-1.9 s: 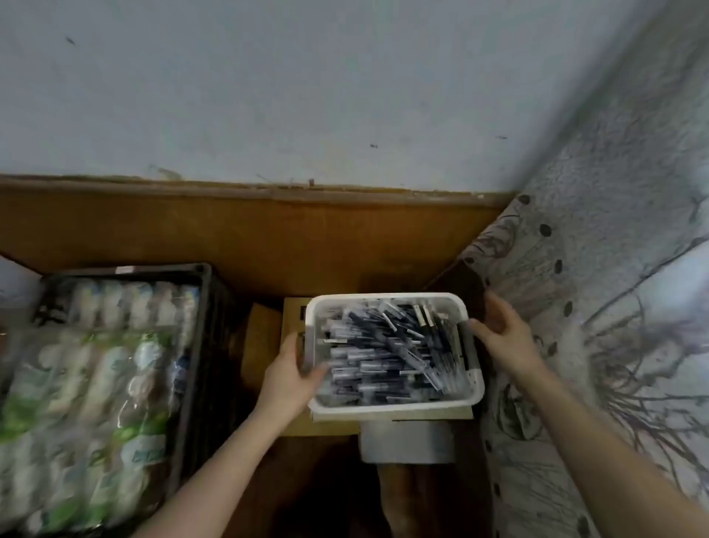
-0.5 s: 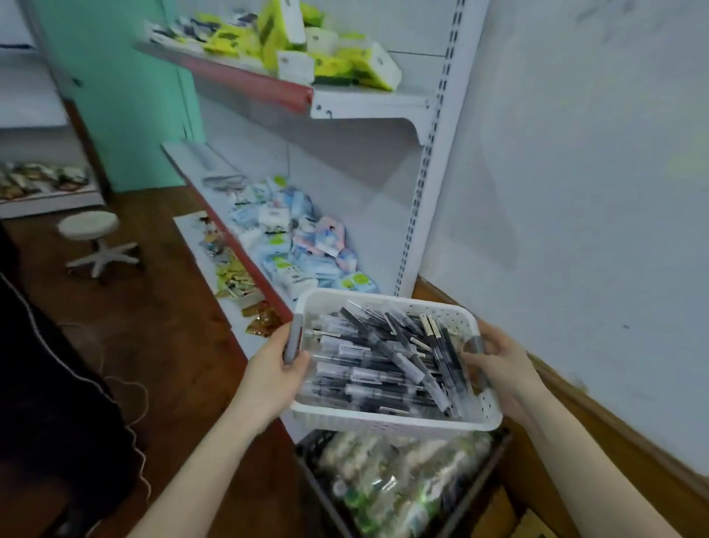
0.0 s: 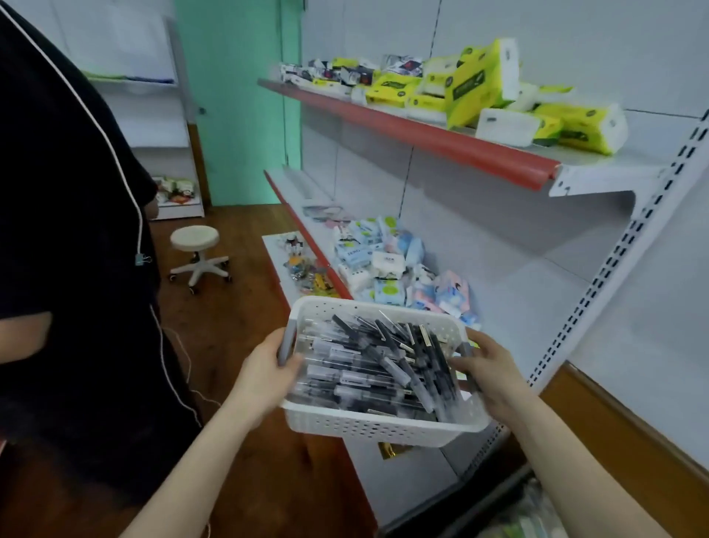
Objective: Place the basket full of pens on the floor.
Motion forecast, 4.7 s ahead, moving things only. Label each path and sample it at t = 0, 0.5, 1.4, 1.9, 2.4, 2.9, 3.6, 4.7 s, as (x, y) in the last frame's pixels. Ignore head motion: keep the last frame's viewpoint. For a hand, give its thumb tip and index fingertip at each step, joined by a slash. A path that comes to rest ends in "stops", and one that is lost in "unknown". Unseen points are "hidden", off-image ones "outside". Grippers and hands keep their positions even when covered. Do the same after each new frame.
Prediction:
white plastic basket of pens: (382, 372) (324, 241) (264, 163) (246, 143) (262, 139) (276, 138) (283, 153) (244, 195)
left hand: (301, 350)/(304, 324) (280, 229)/(278, 222) (238, 156)/(234, 153) (224, 135)/(222, 133) (249, 133)/(250, 132) (265, 131)/(268, 131) (281, 146)/(283, 146) (245, 187)/(245, 186)
right hand: (450, 365)/(450, 331) (367, 238)/(367, 225) (292, 163)/(290, 156) (269, 145)/(269, 140) (281, 143)/(283, 137) (292, 141)/(299, 138) (291, 158)/(297, 155) (252, 200)/(255, 199)

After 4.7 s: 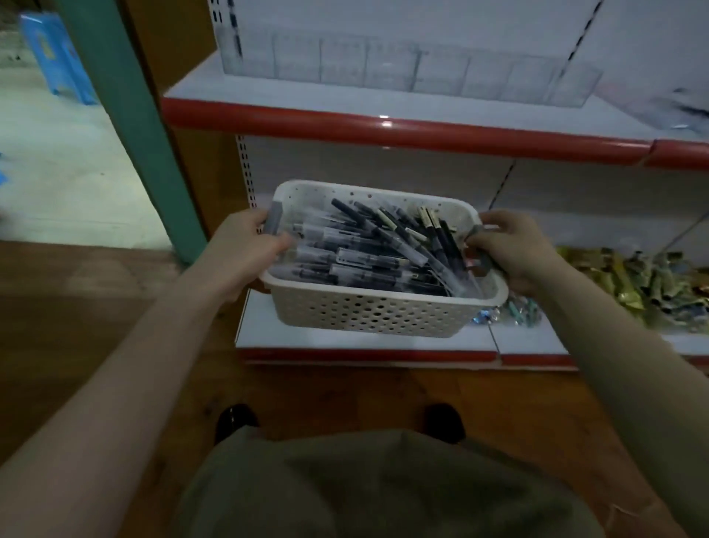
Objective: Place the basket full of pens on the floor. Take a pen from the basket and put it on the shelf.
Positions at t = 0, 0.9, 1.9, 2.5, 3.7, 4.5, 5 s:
white plastic basket of pens: (379, 260) (351, 412) (349, 401) (349, 401) hidden hidden hidden
black pen with clear cap: hidden hidden hidden (377, 375) (369, 23) outside outside
black pen with clear cap: hidden hidden hidden hidden (292, 220) (184, 78) (186, 72)
black pen with clear cap: hidden hidden hidden (327, 391) (291, 58) outside outside
left hand: (294, 228)/(294, 220) (309, 421)/(305, 414) (360, 401)/(328, 388) (328, 381)/(323, 377) (348, 53)/(334, 43) outside outside
right hand: (464, 239)/(460, 225) (395, 404)/(397, 394) (377, 399)/(382, 402) (373, 372)/(374, 378) (368, 46)/(361, 35) outside outside

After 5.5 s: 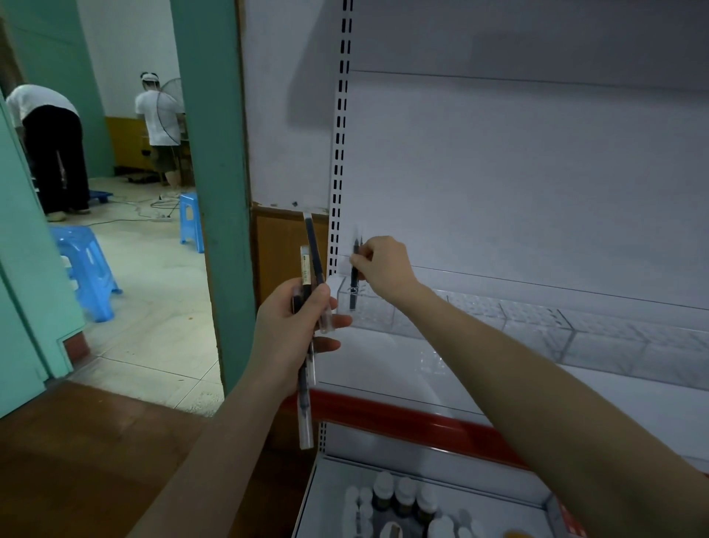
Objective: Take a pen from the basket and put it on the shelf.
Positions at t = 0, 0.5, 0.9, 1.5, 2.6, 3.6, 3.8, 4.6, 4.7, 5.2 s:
black pen with clear cap: (316, 264) (394, 276) (426, 293) (378, 234) (353, 282) stops
black pen with clear cap: (304, 383) (354, 424) (382, 472) (305, 412) (305, 404) (407, 240) (389, 241) (369, 276) stops
black pen with clear cap: (307, 300) (370, 331) (404, 350) (322, 331) (347, 345) (344, 318) (356, 303) (346, 280) (345, 275) (381, 249)
left hand: (325, 281)/(329, 280) (395, 307)/(396, 300) (428, 317)/(436, 309) (316, 295)/(332, 287) (308, 302)/(309, 294) (333, 254)/(340, 239) (330, 251)/(331, 236) (307, 290)/(312, 289) (305, 292)/(312, 288) (355, 286)/(350, 280)
right hand: (353, 251)/(357, 258) (402, 243)/(399, 244) (444, 290)/(432, 260) (380, 225)/(382, 217) (349, 271)/(357, 263) (417, 211)/(422, 206) (392, 214)/(394, 210) (376, 257)/(373, 252) (370, 256)/(370, 254) (397, 230)/(393, 228)

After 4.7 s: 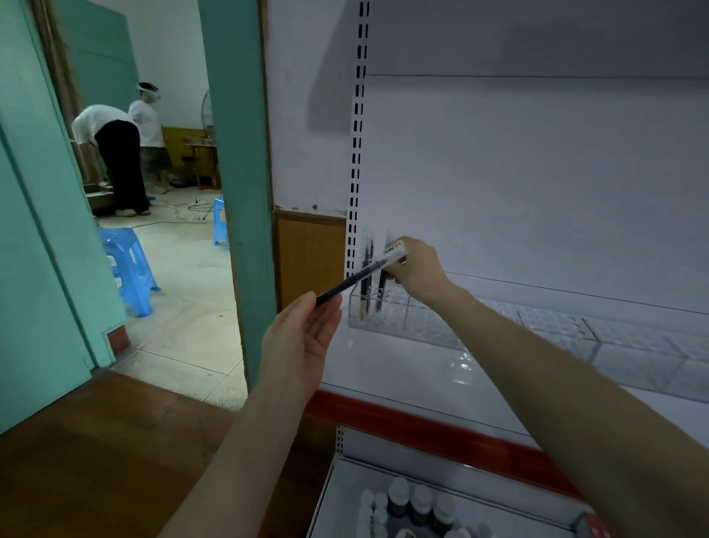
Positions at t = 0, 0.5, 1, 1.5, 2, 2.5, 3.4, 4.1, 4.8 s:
black pen with clear cap: (354, 278) (389, 253) (394, 251) (382, 276) stops
left hand: (316, 294)/(322, 291) (363, 290)/(359, 283) (401, 361)/(391, 360) (398, 362)/(384, 381) (409, 473)/(406, 466) outside outside outside outside
right hand: (383, 259)/(384, 257) (406, 234)/(404, 232) (400, 227)/(401, 220) (383, 257)/(387, 252) (490, 400)/(485, 403) outside outside outside outside

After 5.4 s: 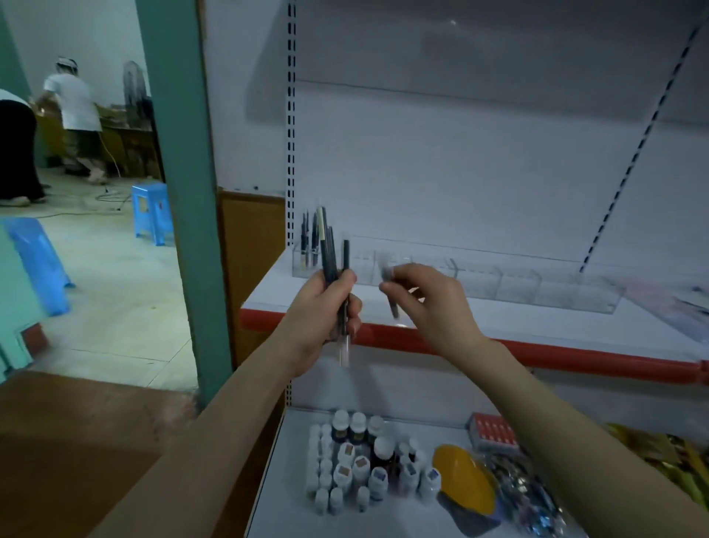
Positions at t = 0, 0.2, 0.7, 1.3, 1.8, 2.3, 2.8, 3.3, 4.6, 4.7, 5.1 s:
black pen with clear cap: (391, 293) (361, 234) (319, 221) (316, 242) stops
black pen with clear cap: (331, 266) (300, 232) (271, 215) (270, 217) (339, 228) (327, 226) (328, 218) (327, 231) (325, 241) stops
black pen with clear cap: (346, 288) (314, 248) (288, 222) (288, 228) (309, 228) (297, 217) (289, 222) (292, 223) (343, 212) (340, 213) (329, 220)
black pen with clear cap: (326, 257) (293, 226) (260, 214) (257, 218) (294, 221) (285, 206) (269, 211) (265, 216) (294, 218) (293, 210) (292, 215)
left hand: (354, 270)/(358, 279) (319, 242)/(327, 238) (291, 222)/(294, 215) (290, 229)/(293, 219) (324, 236)/(332, 228) (309, 212)/(316, 218) (295, 228)/(301, 220) (299, 232)/(299, 217) (318, 222)/(319, 232) (294, 212)/(303, 225) (294, 225)/(291, 222)
right hand: (382, 280)/(384, 284) (361, 212)/(365, 218) (319, 198)/(321, 205) (309, 228)/(318, 233) (350, 187)/(351, 188) (331, 218)/(330, 216) (330, 199)/(331, 205) (329, 211)/(332, 220) (359, 194)/(356, 198) (361, 184)/(362, 187) (334, 193)/(335, 192)

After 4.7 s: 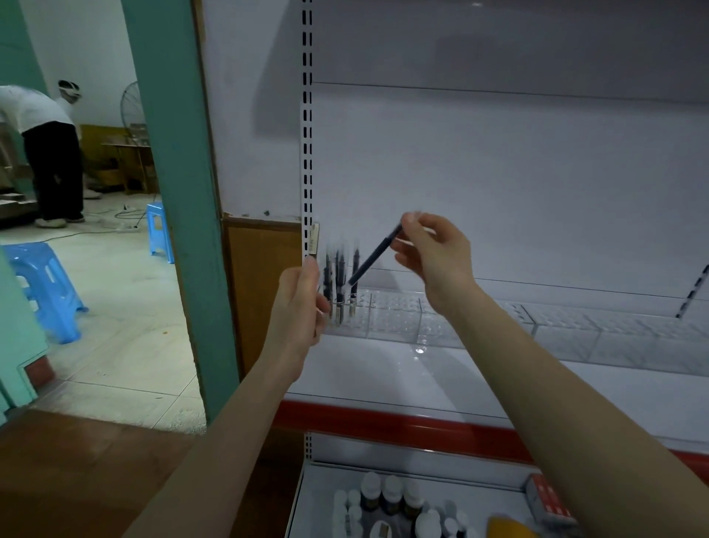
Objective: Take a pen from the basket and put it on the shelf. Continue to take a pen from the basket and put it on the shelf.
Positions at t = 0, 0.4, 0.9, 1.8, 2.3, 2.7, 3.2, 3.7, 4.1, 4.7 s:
black pen with clear cap: (377, 254) (360, 262) (354, 286) (352, 294) (352, 294) (352, 294) (352, 294) (352, 294) hidden hidden
black pen with clear cap: (314, 257) (312, 265) (307, 281) (372, 274) (368, 256) (354, 266) (352, 286) (360, 319) hidden hidden
left hand: (314, 258)/(327, 275) (314, 275)/(310, 271) (315, 286)/(306, 272) (335, 287)/(331, 284) (381, 369)/(367, 348) (374, 368)/(357, 383) (379, 369)/(366, 377) (378, 420)/(369, 407) outside outside
right hand: (405, 215)/(406, 219) (366, 225)/(368, 225) (352, 256)/(356, 258) (405, 258)/(405, 262) (384, 225)/(382, 219) (355, 240)/(357, 234) (352, 265)/(359, 260) (440, 358)/(437, 359) outside outside

